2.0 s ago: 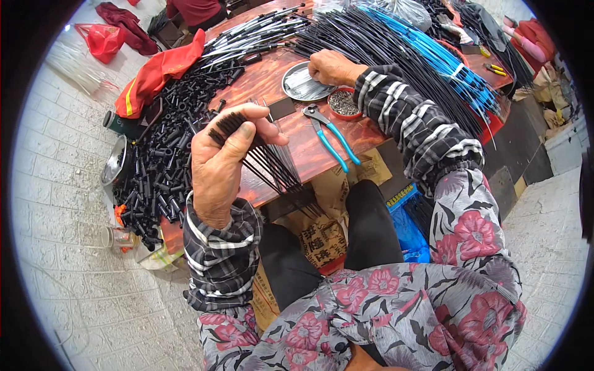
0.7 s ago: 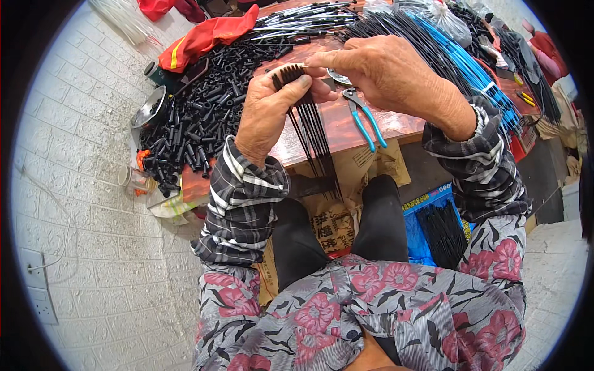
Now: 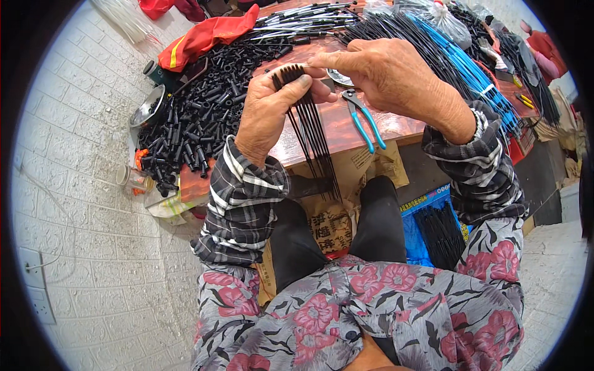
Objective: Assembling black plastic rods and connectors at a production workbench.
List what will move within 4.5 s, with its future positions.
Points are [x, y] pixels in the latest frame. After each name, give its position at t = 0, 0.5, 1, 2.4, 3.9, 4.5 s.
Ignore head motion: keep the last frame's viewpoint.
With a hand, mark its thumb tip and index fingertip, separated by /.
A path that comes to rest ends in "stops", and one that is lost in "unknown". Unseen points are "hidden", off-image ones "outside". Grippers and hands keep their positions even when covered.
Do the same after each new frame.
thin silver wire: [304, 65] [304, 65] [306, 63] [308, 61] [306, 61] [280, 66]
left hand: [305, 75]/[322, 74] [305, 76]/[322, 75] [308, 75]/[324, 73] [321, 78]/[332, 71] [330, 76]/[336, 71] [311, 66]/[322, 67]
right hand: [349, 68]/[317, 63] [347, 69]/[315, 65] [346, 68]/[317, 64] [338, 58]/[313, 55] [334, 57]/[308, 37] [345, 111]/[347, 99]

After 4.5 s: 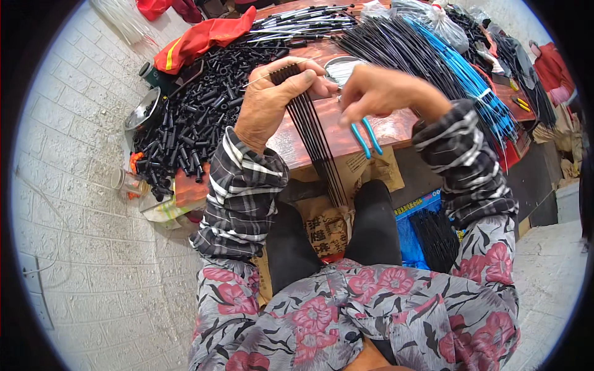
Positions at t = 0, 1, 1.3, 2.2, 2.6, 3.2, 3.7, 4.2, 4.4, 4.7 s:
bundle of black rods: [310, 130] [303, 189] [308, 190] [309, 170] [318, 186] [312, 179] [308, 173] [313, 179] [316, 182] [319, 186]
thin silver wire: [278, 72] [284, 238] [293, 240] [286, 165] [298, 281] [286, 210] [280, 162] [287, 206] [292, 228] [297, 255]
thin silver wire: hidden hidden hidden [351, 66] [311, 80] [308, 82] stops
left hand: [310, 73]/[320, 73] [325, 130]/[318, 101] [329, 131]/[314, 100] [338, 136]/[319, 103] [339, 137]/[319, 105] unknown
right hand: [343, 117]/[344, 105] [317, 190]/[307, 181] [338, 188]/[315, 173] [359, 67]/[355, 64] [331, 79]/[310, 76] stops

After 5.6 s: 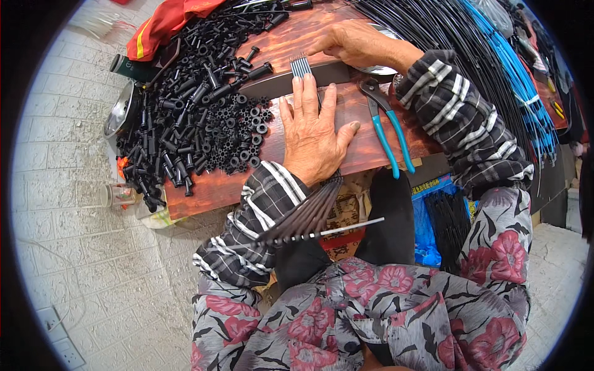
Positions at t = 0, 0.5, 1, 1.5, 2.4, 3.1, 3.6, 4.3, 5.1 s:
thin silver wire: hidden hidden [311, 211] [310, 218] [306, 231] hidden hidden hidden [287, 218]
right hand: [325, 52]/[308, 49] [324, 51]/[311, 49] [327, 50]/[312, 49] [325, 45]/[311, 46] [327, 51]/[312, 51] [331, 48]/[314, 48] [329, 52]/[313, 51] [324, 55]/[311, 53] [324, 42]/[321, 34]

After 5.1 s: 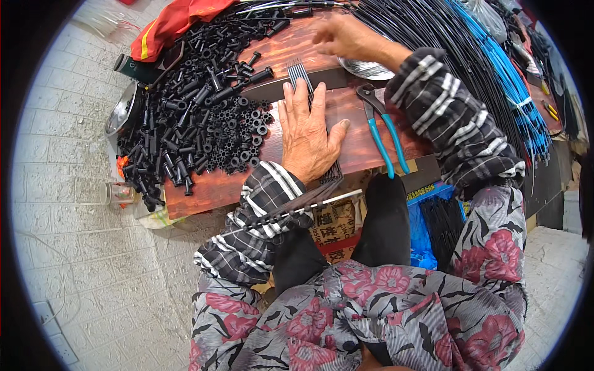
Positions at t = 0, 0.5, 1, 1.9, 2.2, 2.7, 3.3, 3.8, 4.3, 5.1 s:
thin silver wire: [283, 216] [294, 232] [290, 218] hidden hidden hidden hidden [309, 250] hidden hidden
right hand: [319, 48]/[316, 41] [376, 52]/[377, 47] [374, 45]/[376, 45] [331, 58]/[314, 54] [328, 57]/[312, 53] [326, 57]/[312, 54] [333, 50]/[308, 52] [339, 55]/[311, 57] [335, 55]/[309, 56] [327, 53]/[305, 54]

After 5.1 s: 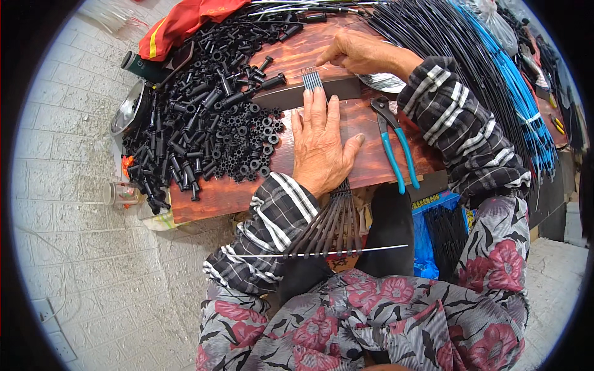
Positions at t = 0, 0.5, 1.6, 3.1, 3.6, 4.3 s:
bundle of black rods: hidden hidden hidden [342, 184] [317, 149] [316, 20]
thin silver wire: hidden hidden hidden [331, 220] [307, 144] hidden
right hand: [338, 59]/[315, 59] [342, 60]/[316, 59] [338, 60]/[316, 59] [323, 57]/[303, 47] [343, 207]/[315, 168] [260, 5]/[297, 12]

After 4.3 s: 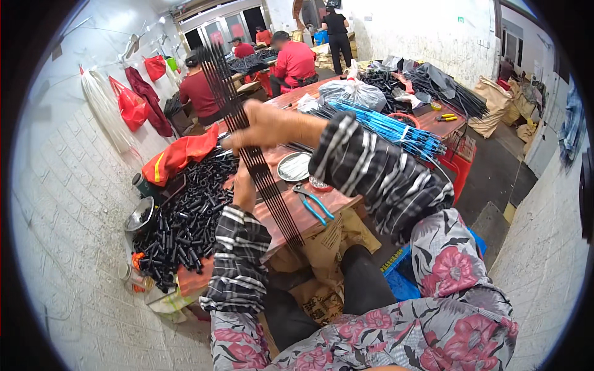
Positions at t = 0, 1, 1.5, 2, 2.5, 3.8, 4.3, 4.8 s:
bundle of black rods: [251, 153] [221, 215] [241, 213] [294, 242] [308, 262] [274, 276] [284, 273] [283, 278]
left hand: [241, 161]/[259, 168] [190, 196]/[202, 195] [211, 206]/[219, 197] [285, 276]/[298, 271] [321, 311]/[326, 292] [343, 325]/[349, 319] [339, 330]/[342, 324] [219, 208]/[232, 198]
right hand: [221, 153]/[237, 153] [304, 156]/[306, 166] [255, 213]/[250, 211] [311, 140]/[304, 158] unknown

